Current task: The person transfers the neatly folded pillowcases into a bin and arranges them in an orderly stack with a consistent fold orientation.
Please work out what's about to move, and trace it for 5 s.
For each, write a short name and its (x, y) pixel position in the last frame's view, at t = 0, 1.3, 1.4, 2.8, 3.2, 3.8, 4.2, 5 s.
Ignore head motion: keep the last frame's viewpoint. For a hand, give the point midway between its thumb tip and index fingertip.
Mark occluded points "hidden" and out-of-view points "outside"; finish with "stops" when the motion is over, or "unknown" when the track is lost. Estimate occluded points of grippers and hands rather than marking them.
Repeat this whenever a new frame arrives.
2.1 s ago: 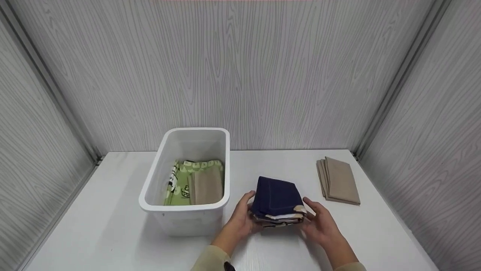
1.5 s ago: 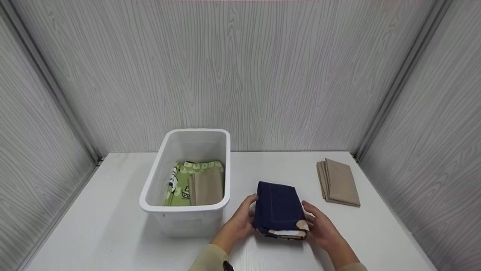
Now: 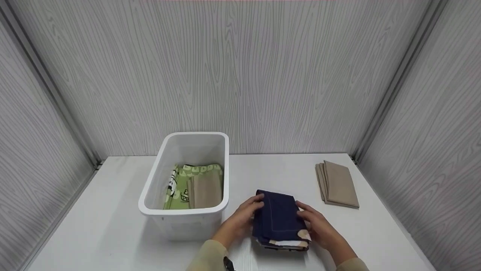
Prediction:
folded navy blue pillowcase: (281, 219) (281, 214) (281, 214) (284, 207) (283, 205) (284, 200) (280, 197) (275, 194)
left hand: (260, 196) (262, 195) (262, 195) (264, 187) (264, 185) (265, 181) (261, 178) (255, 176)
right hand: (294, 203) (296, 203) (296, 202) (299, 195) (298, 192) (299, 190) (295, 184) (290, 178)

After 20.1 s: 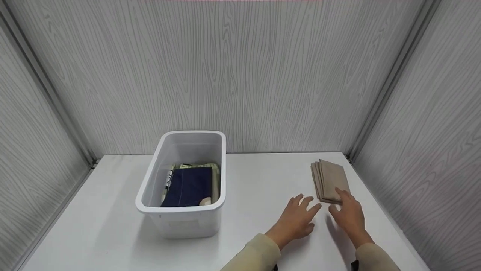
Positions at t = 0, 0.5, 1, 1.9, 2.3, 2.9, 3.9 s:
folded tan pillowcase: (331, 182) (331, 182) (331, 183) (315, 185) (302, 185) (285, 186) (278, 189)
left hand: (313, 209) (319, 212) (324, 210) (309, 211) (297, 210) (281, 212) (275, 217)
right hand: (331, 193) (333, 198) (331, 206) (316, 212) (305, 211) (288, 213) (281, 216)

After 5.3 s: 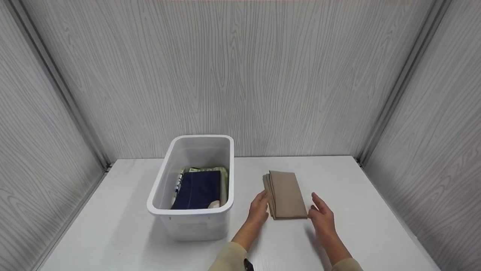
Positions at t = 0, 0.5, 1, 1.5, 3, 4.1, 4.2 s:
folded tan pillowcase: (286, 195) (286, 195) (285, 196) (284, 197) (287, 204) (287, 212) (287, 213)

